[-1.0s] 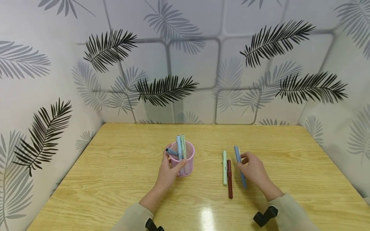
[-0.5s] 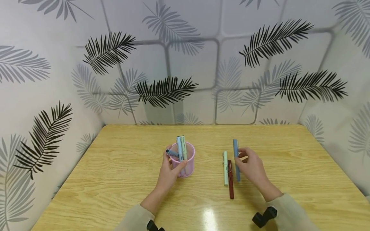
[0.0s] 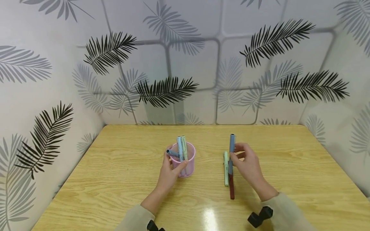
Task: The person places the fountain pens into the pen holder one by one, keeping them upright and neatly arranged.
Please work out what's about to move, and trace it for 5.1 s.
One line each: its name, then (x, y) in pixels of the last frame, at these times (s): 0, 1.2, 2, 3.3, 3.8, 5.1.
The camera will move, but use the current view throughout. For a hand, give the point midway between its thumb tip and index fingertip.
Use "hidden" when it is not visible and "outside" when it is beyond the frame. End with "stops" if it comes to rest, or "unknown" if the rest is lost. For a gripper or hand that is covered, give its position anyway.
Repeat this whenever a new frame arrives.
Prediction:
blue fountain pen: (231, 154) (203, 139) (194, 147) (180, 158) stops
right hand: (229, 147) (203, 137) (196, 141) (196, 146) (200, 146) (216, 154)

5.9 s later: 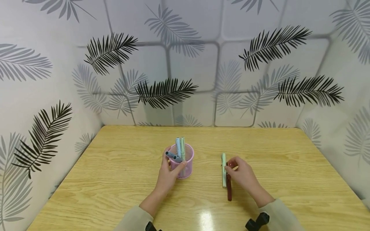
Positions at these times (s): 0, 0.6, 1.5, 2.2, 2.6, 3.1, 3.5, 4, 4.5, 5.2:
dark red fountain pen: (229, 182) (229, 181) (234, 183) (236, 179) (234, 175) (228, 169) (221, 160) (211, 150) (200, 146) (190, 155)
right hand: (224, 161) (226, 165) (227, 169) (229, 164) (228, 160) (225, 154) (221, 149) (214, 143) (203, 142) (193, 148)

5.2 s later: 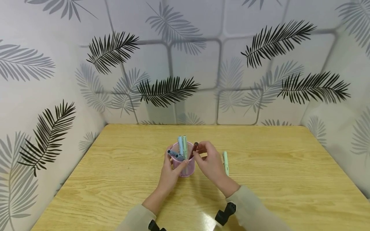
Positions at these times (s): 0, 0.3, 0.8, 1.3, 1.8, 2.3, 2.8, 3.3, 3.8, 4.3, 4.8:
right hand: (195, 147) (195, 147) (196, 149) (201, 150) (209, 151) (220, 152) (223, 154) (224, 157) (222, 161) stops

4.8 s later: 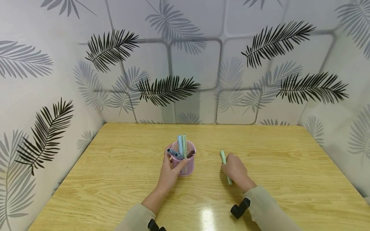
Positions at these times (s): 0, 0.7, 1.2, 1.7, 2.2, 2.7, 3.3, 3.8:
light green fountain pen: (226, 167) (225, 162) (222, 159) (213, 153) (205, 143) (200, 137) (194, 142) (189, 148)
right hand: (223, 160) (222, 153) (219, 150) (211, 147) (205, 138) (201, 132) (196, 137) (193, 139)

